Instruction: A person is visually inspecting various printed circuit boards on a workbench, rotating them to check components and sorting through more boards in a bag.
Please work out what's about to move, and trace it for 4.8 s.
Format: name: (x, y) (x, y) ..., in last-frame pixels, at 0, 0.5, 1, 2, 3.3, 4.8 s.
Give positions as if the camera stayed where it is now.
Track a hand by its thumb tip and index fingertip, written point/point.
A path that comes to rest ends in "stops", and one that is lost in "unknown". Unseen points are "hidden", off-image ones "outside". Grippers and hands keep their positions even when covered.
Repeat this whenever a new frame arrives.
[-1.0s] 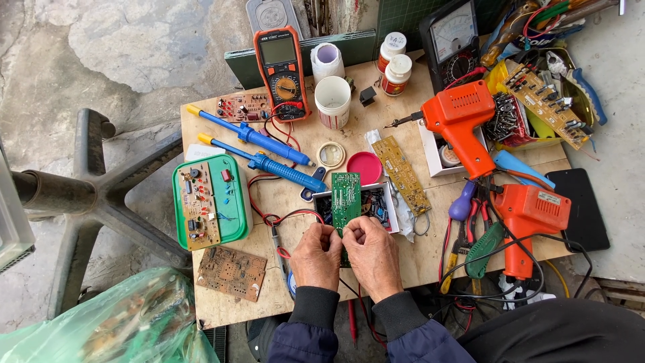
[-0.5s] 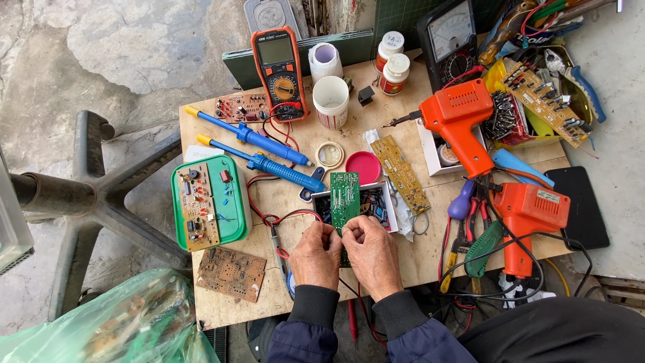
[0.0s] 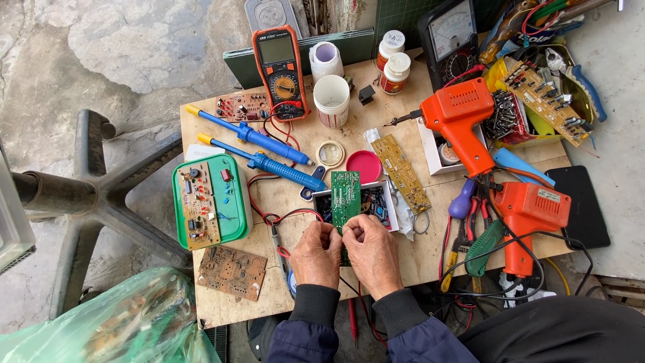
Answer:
green and brown printed circuit board: (346, 209) (346, 209) (346, 209) (342, 223) (351, 243) (338, 256)
left hand: (333, 232)/(331, 235) (333, 232)/(333, 234) (333, 232)/(333, 234) (324, 256)/(329, 254) (316, 272)/(325, 252) (329, 263)/(337, 259)
right hand: (348, 231)/(346, 235) (346, 230)/(347, 234) (346, 230)/(349, 234) (395, 228)/(390, 226) (358, 274)/(345, 245) (356, 265)/(355, 254)

